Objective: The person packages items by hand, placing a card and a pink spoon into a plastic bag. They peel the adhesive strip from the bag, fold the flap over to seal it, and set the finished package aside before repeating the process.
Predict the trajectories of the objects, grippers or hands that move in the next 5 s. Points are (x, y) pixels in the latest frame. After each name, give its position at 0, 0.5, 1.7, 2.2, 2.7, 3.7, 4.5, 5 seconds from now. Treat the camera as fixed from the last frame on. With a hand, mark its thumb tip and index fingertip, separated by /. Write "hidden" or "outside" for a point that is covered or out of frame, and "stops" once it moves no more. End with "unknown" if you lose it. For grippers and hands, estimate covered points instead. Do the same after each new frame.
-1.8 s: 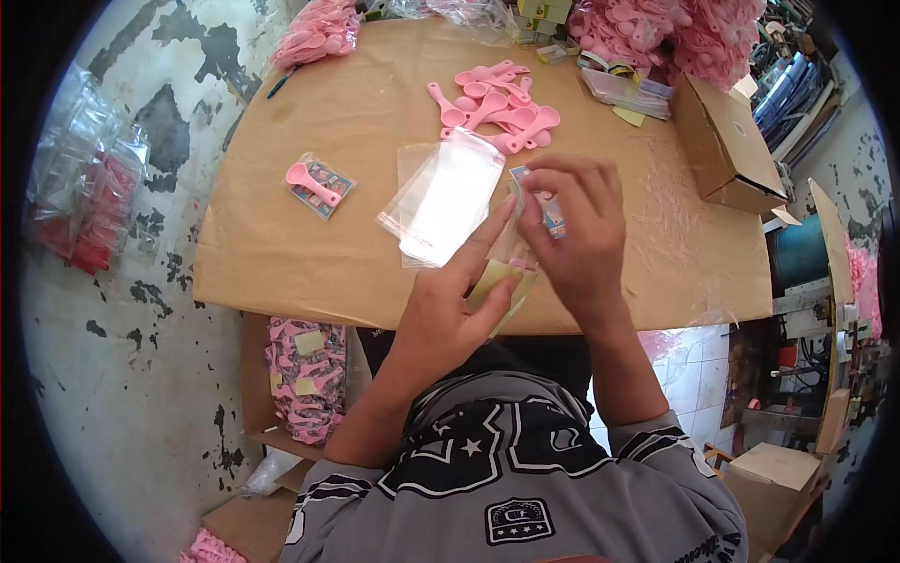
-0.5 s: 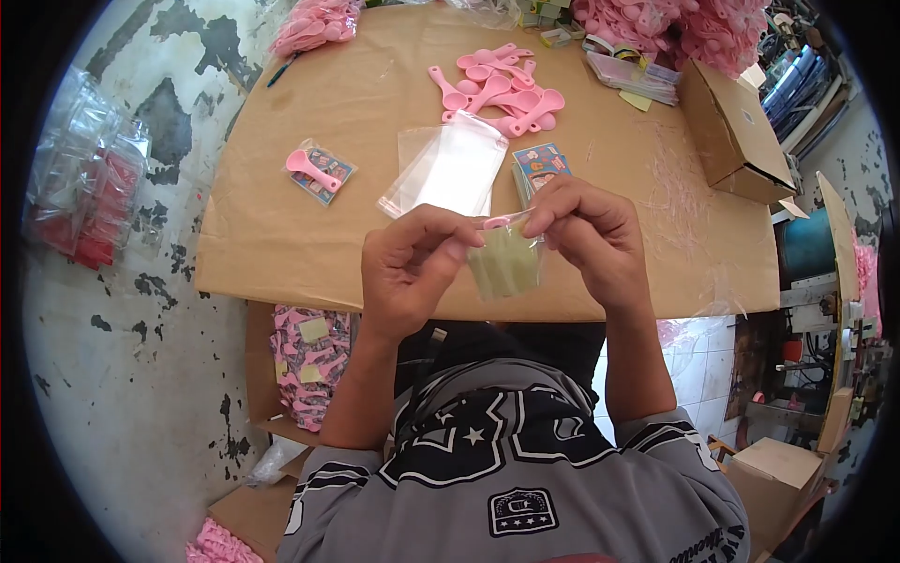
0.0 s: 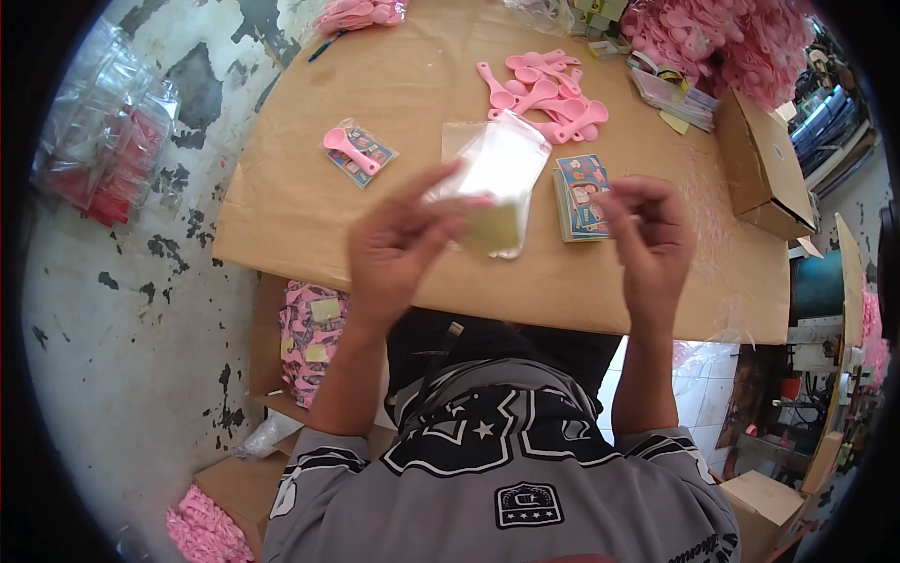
clear packet with card and pink spoon: (487, 225) (362, 126) stops
blue picture card: (582, 194) (588, 194) (539, 205) (536, 204) (504, 202) (455, 215) (431, 217) (410, 179)
clear plastic bag: (482, 166) (482, 166) (453, 171) (489, 168) (507, 206) (457, 224) (431, 232) (416, 183)
pink plastic spoon: (584, 120) (584, 120) (584, 120) (584, 120) (584, 120) (584, 120) (618, 114) (545, 235)
left hand: (452, 221)/(443, 162) (443, 180)/(426, 174) (469, 178)/(473, 155) (509, 187)/(512, 166) (505, 196)/(503, 147) (454, 178)/(467, 153) (386, 192)/(418, 150) (352, 156)/(384, 118)
right hand: (603, 208)/(618, 180) (602, 201)/(613, 205) (555, 219)/(550, 204) (572, 224)/(573, 209) (540, 222)/(538, 219) (555, 275)/(551, 265) (623, 139)/(629, 128) (574, 267)/(566, 247)

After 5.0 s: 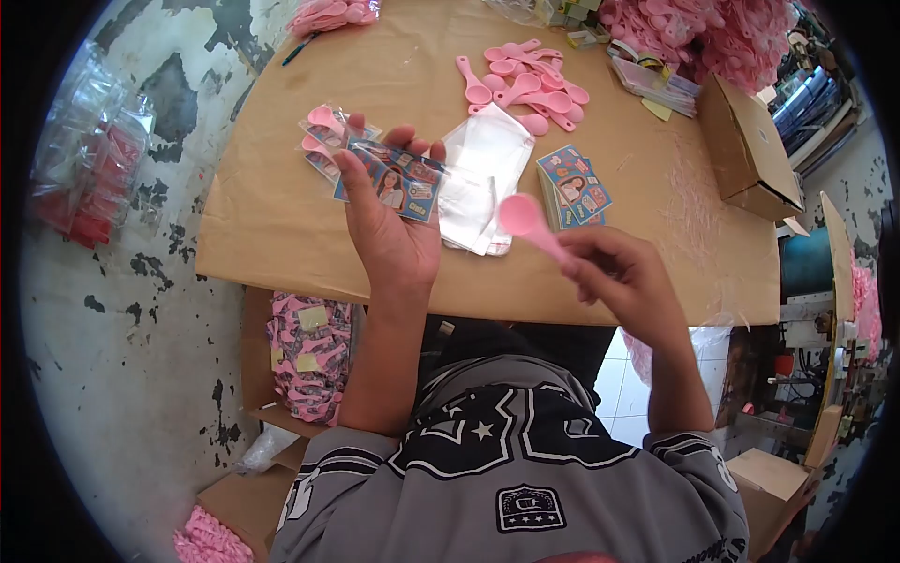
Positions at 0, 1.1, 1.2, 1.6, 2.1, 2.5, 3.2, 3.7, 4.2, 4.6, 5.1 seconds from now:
blue picture card: (392, 180) (499, 208) (504, 215) (484, 206) (557, 242) (520, 264) (528, 290) (527, 259) (538, 271) (543, 278) (522, 233)
clear plastic bag: (401, 184) (503, 216) (508, 223) (501, 235) (591, 257) (523, 247) (538, 268) (529, 249) (538, 264) (542, 274) (522, 233)
pink plastic spoon: (536, 231) (502, 203) (509, 211) (498, 209) (580, 258) (539, 227) (537, 222) (535, 219) (547, 222) (546, 228) (514, 229)
left hand: (331, 160)/(363, 118) (486, 171)/(535, 158) (506, 181)/(545, 166) (514, 182)/(549, 162) (513, 214)/(539, 190) (546, 240)/(544, 197) (551, 275)/(549, 208) (539, 227)/(543, 201) (542, 231)/(551, 213) (543, 255)/(546, 240) (512, 271)/(528, 235)
right hand: (568, 261)/(558, 241) (541, 277)/(592, 205) (547, 282)/(592, 221) (637, 299)/(637, 279) (609, 301)/(613, 267) (586, 247)/(616, 196) (616, 195)/(624, 185) (592, 239)/(584, 227) (604, 235)/(597, 229) (615, 265)/(610, 261) (631, 249)/(641, 218)

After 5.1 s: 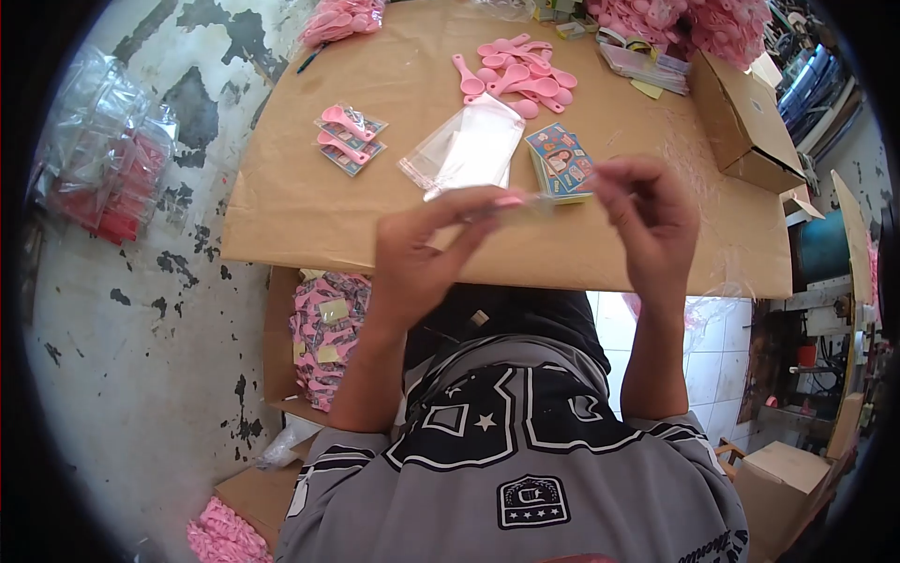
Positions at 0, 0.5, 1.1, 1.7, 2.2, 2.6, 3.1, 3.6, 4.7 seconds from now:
blue picture card: (517, 207) (305, 109) stops
clear plastic bag: (517, 207) (304, 108) stops
pink plastic spoon: (509, 203) (301, 109) stops
blue picture card: (561, 158) (560, 153) (596, 133) (512, 172) (469, 177) (513, 162) (503, 151) (501, 119) (423, 144)
clear plastic bag: (447, 146) (447, 146) (448, 132) (457, 128) (403, 146) (425, 129) (435, 133) (507, 126) (429, 142)
left hand: (489, 219)/(498, 185) (406, 133)/(397, 120) (431, 120)/(428, 128) (435, 126)/(445, 138) (408, 140)/(407, 134) (426, 122)/(429, 116) (456, 121)/(461, 115) (505, 130)/(503, 109) (406, 107)/(418, 103)
right hand: (598, 193)/(603, 164) (574, 157)/(590, 155) (611, 129)/(608, 134) (539, 162)/(525, 171) (485, 187)/(482, 182) (530, 166)/(531, 158) (520, 160)/(519, 141) (528, 126)/(534, 118) (519, 167)/(510, 153)

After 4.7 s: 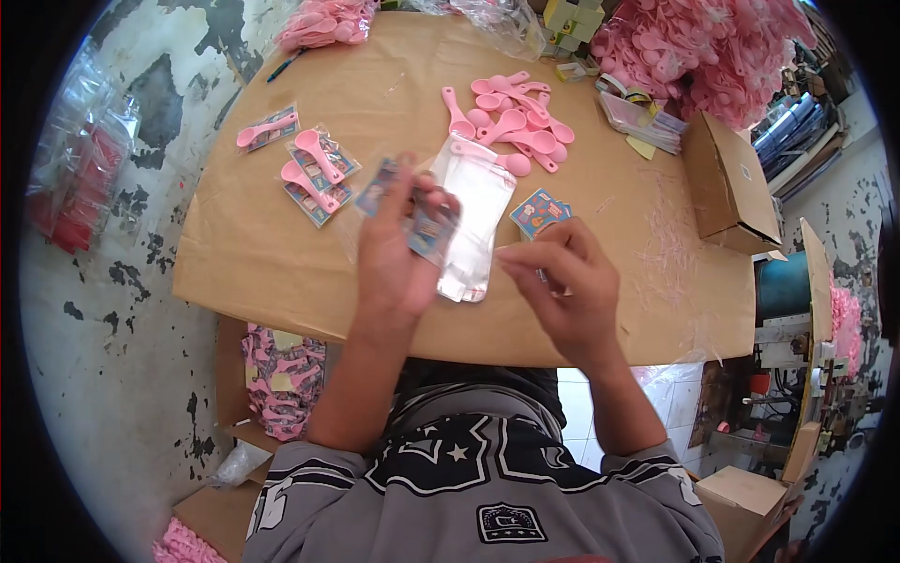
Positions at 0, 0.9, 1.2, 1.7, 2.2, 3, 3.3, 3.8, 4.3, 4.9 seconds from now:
blue picture card: (408, 211) (335, 198) (352, 191) (372, 191) (397, 192) (472, 209) (447, 199) (501, 248) (538, 259) (501, 267)
clear plastic bag: (418, 217) (353, 203) (364, 195) (382, 195) (413, 201) (478, 217) (464, 214) (510, 271) (547, 233) (517, 231)
pink plastic spoon: hidden (529, 83) (478, 254) (501, 252) (512, 231) (462, 198) (439, 191) (490, 232) (555, 218) (509, 228)
left hand: (393, 168)/(407, 162) (297, 166)/(323, 139) (308, 165)/(340, 139) (327, 166)/(361, 138) (357, 164)/(389, 134) (450, 172)/(486, 156) (432, 156)/(469, 139) (491, 192)/(536, 182) (512, 230)/(511, 166) (507, 235)/(508, 192)
right hand: (520, 264)/(514, 251) (555, 98)/(551, 89) (522, 260)/(508, 257) (548, 267)/(539, 265) (569, 258)/(563, 248) (517, 257)/(549, 213) (532, 288)/(533, 276) (514, 280)/(498, 256) (545, 249)/(580, 170) (565, 224)/(600, 167)

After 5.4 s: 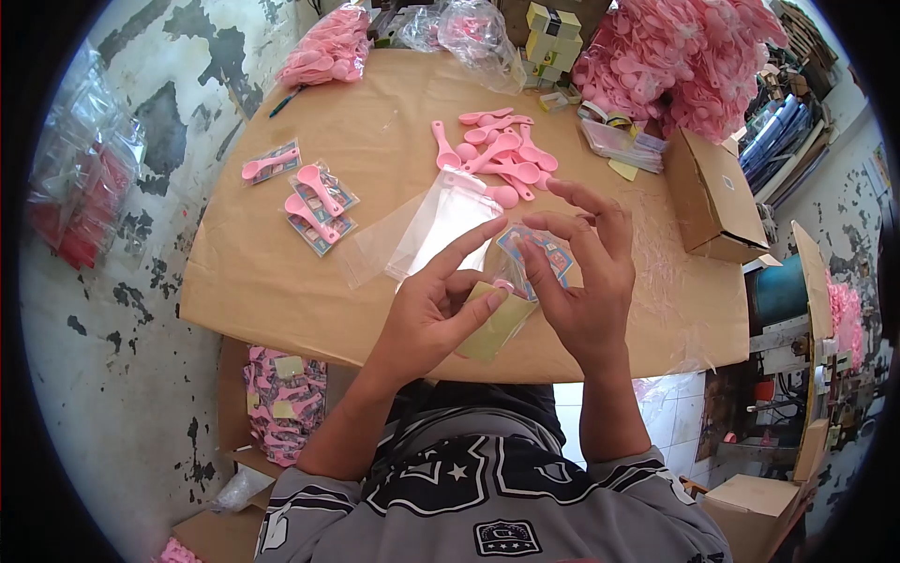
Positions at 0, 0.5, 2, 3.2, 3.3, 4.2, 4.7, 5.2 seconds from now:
blue picture card: (494, 321) (507, 326) (488, 309) (317, 183) (311, 182) stops
clear plastic bag: (505, 296) (518, 301) (489, 304) (321, 179) (312, 181) stops
pink plastic spoon: (502, 286) (518, 298) hidden (308, 193) (305, 182) stops
blue picture card: (539, 256) (539, 256) (539, 256) (539, 256) (539, 256) (598, 229) (576, 267) (540, 288)
clear plastic bag: hidden hidden (393, 235) (393, 235) (393, 235) (399, 241) (423, 205) (461, 240)
left hand: (502, 299)/(494, 225) (514, 308)/(520, 242) (457, 282)/(465, 259) (323, 203)/(326, 176) (328, 216)/(328, 188) (404, 221)/(398, 204) (423, 210)/(429, 211) (466, 230)/(464, 218)
right hand: (528, 246)/(536, 220) (551, 249)/(555, 230) (526, 276)/(515, 275) (578, 240)/(584, 220) (573, 249)/(585, 228) (598, 239)/(593, 239) (579, 280)/(575, 262) (545, 297)/(541, 284)

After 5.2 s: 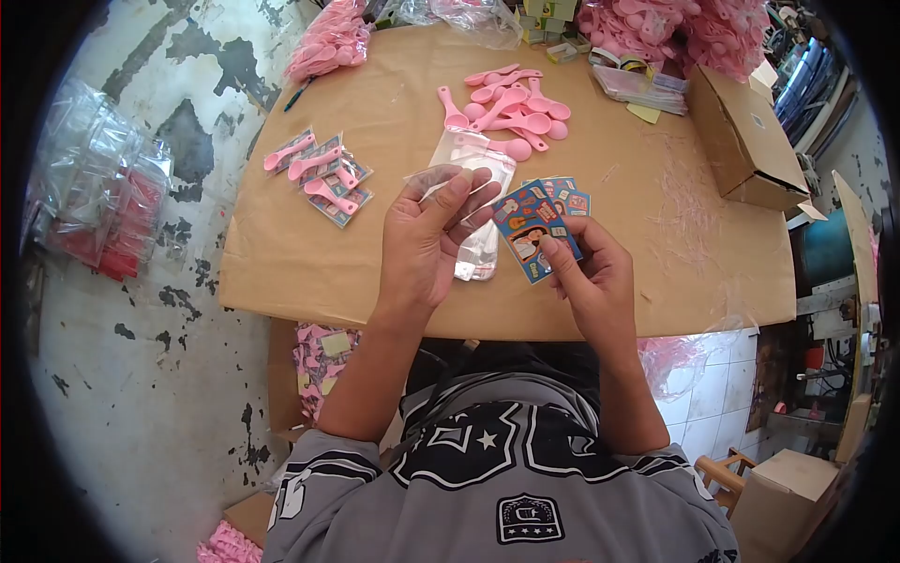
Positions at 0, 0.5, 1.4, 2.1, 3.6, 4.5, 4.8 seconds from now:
blue picture card: (536, 231) (531, 215) (511, 203) (485, 213) (507, 198) (488, 173) (439, 212)
clear plastic bag: (450, 190) (447, 187) (440, 183) (450, 195) (490, 191) (509, 186) (461, 221)
left hand: (456, 180)/(458, 170) (458, 183)/(453, 170) (458, 178)/(452, 164) (463, 181)/(461, 162) (464, 186)/(474, 164) (464, 208)/(480, 186) (423, 193)/(437, 161)
right hand: (551, 243)/(548, 231) (549, 228)/(543, 221) (541, 222)/(537, 216) (520, 231)/(513, 228) (550, 237)/(534, 207) (535, 199)/(539, 190) (492, 238)/(493, 250)

